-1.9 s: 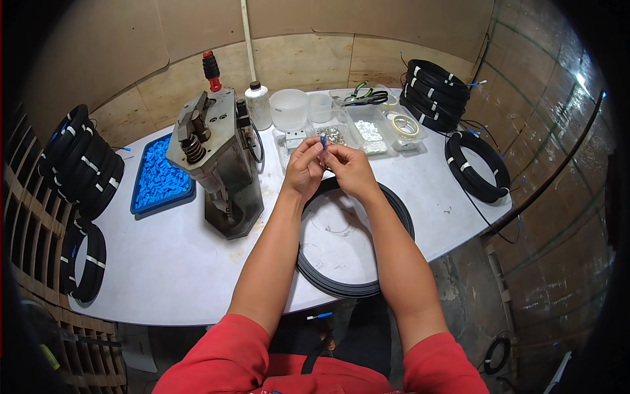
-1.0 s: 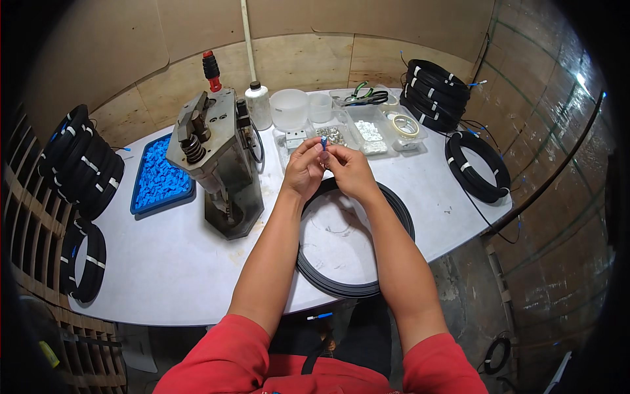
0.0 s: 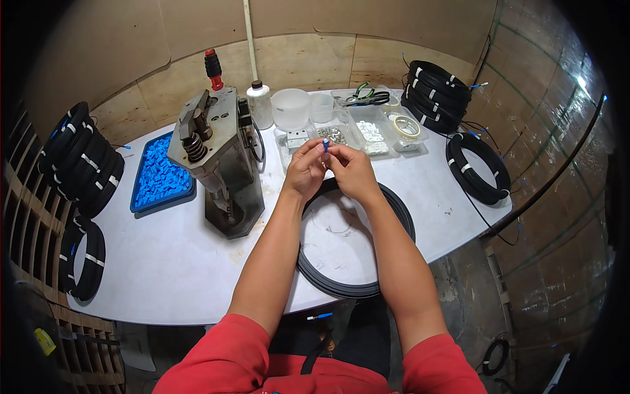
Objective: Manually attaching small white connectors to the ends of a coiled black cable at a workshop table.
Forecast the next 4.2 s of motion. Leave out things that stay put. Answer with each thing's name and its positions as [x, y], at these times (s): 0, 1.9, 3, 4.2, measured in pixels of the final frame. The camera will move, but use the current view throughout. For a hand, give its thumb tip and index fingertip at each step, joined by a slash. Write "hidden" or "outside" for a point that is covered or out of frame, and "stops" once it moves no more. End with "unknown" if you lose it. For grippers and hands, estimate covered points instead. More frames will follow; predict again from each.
coiled black cable with white tape bands: [354, 237] [354, 237] [351, 234] [357, 223]
small blue connector with white tip: [326, 145] [325, 148] [309, 198] [302, 213]
left hand: [318, 147]/[321, 140] [316, 143]/[330, 144] [332, 174]/[334, 174] [335, 174]/[333, 162]
right hand: [326, 157]/[323, 153] [325, 160]/[320, 162] [323, 195]/[320, 190] [399, 195]/[406, 188]

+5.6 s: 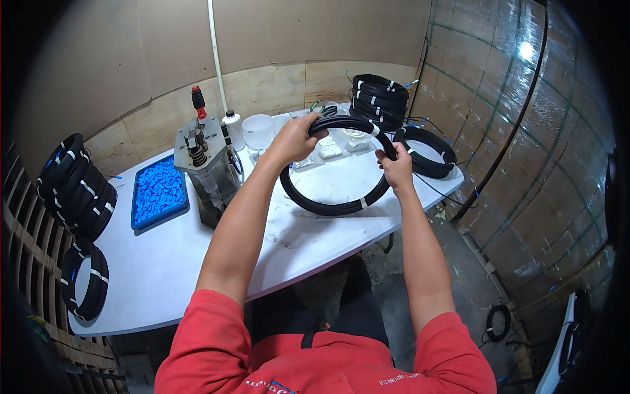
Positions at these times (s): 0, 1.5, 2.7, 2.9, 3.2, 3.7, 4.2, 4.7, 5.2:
coiled black cable with white tape bands: [338, 165] [342, 165] [339, 167] [339, 167] [342, 167] [339, 167] [340, 159] [345, 151] [344, 123]
left hand: [324, 135]/[321, 124] [321, 137]/[315, 130] [321, 135]/[311, 135] [319, 135]/[309, 136] [323, 134]/[313, 135] [320, 136]/[310, 136] [310, 130]/[302, 129] [313, 119]/[301, 105] [359, 162]/[361, 138]
right hand: [375, 151]/[382, 146] [362, 134]/[370, 128] [374, 147]/[379, 142] [379, 160]/[380, 159] [383, 162]/[388, 154] [379, 164]/[384, 157] [380, 162]/[383, 162] [388, 153]/[390, 151] [398, 121]/[398, 125]

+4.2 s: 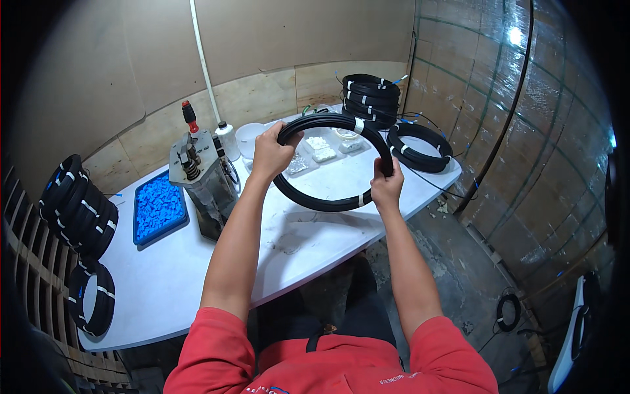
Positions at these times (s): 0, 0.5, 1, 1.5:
coiled black cable with white tape bands: [332, 162] [336, 153] [332, 125] [337, 158]
small blue connector with white tip: hidden hidden [275, 118] [319, 193]
left hand: [300, 135]/[293, 134] [302, 124]/[289, 111] [349, 163]/[348, 139] [322, 128]/[319, 120]
right hand: [374, 161]/[377, 160] [381, 151]/[383, 149] [387, 118]/[388, 122] [349, 127]/[342, 103]

